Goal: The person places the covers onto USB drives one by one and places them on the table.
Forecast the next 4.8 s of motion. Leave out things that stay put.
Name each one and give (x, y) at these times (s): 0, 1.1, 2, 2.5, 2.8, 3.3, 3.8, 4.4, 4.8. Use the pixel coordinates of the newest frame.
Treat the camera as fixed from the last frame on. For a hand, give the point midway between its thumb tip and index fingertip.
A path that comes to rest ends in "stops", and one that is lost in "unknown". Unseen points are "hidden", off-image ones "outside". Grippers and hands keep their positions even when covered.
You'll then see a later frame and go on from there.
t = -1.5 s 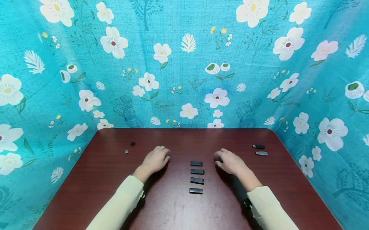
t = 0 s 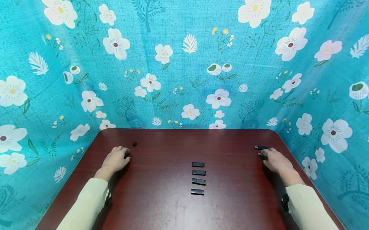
gray USB drive: (263, 155) (262, 154) (259, 156) (245, 157) (238, 159) (229, 164) (222, 168) (218, 171) (212, 174)
gray USB cap: hidden (128, 151) (138, 155) (151, 157) (158, 159) (165, 164) (172, 168) (177, 171) (180, 173)
left hand: (131, 155) (131, 153) (139, 157) (153, 159) (160, 161) (168, 165) (174, 170) (180, 172) (183, 175)
right hand: (268, 158) (267, 156) (263, 157) (249, 158) (241, 160) (233, 165) (226, 169) (223, 173) (215, 175)

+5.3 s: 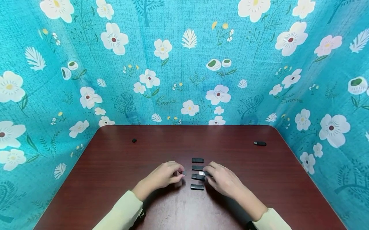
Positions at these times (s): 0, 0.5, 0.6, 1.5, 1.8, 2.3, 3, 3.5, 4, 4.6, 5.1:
gray USB drive: (205, 174) (201, 177) (200, 177) (199, 178) (199, 178) (197, 177) (197, 155) stops
gray USB cap: (184, 173) (189, 177) (190, 177) (192, 178) (192, 178) (192, 176) (192, 155) stops
left hand: (186, 175) (191, 178) (191, 178) (194, 180) (195, 180) (195, 178) (195, 156) (196, 151) (196, 153) (174, 141) (144, 136)
right hand: (208, 175) (204, 178) (203, 178) (202, 179) (201, 179) (200, 177) (202, 157) (202, 151) (202, 153) (215, 147) (254, 141)

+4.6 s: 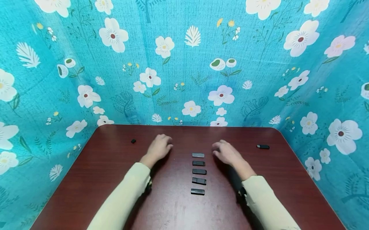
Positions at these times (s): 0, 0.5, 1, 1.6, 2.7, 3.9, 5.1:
black USB drive: (263, 146) (263, 146) (262, 147) (257, 144) (208, 155) (198, 160) (200, 147)
black USB cap: (133, 141) (134, 140) (135, 139) (134, 139) (177, 154) (190, 160) (195, 146)
left hand: (175, 143) (144, 137) (139, 139) (138, 141) (182, 156) (194, 162) (201, 148)
right hand: (217, 149) (257, 145) (267, 147) (261, 146) (212, 156) (201, 162) (205, 148)

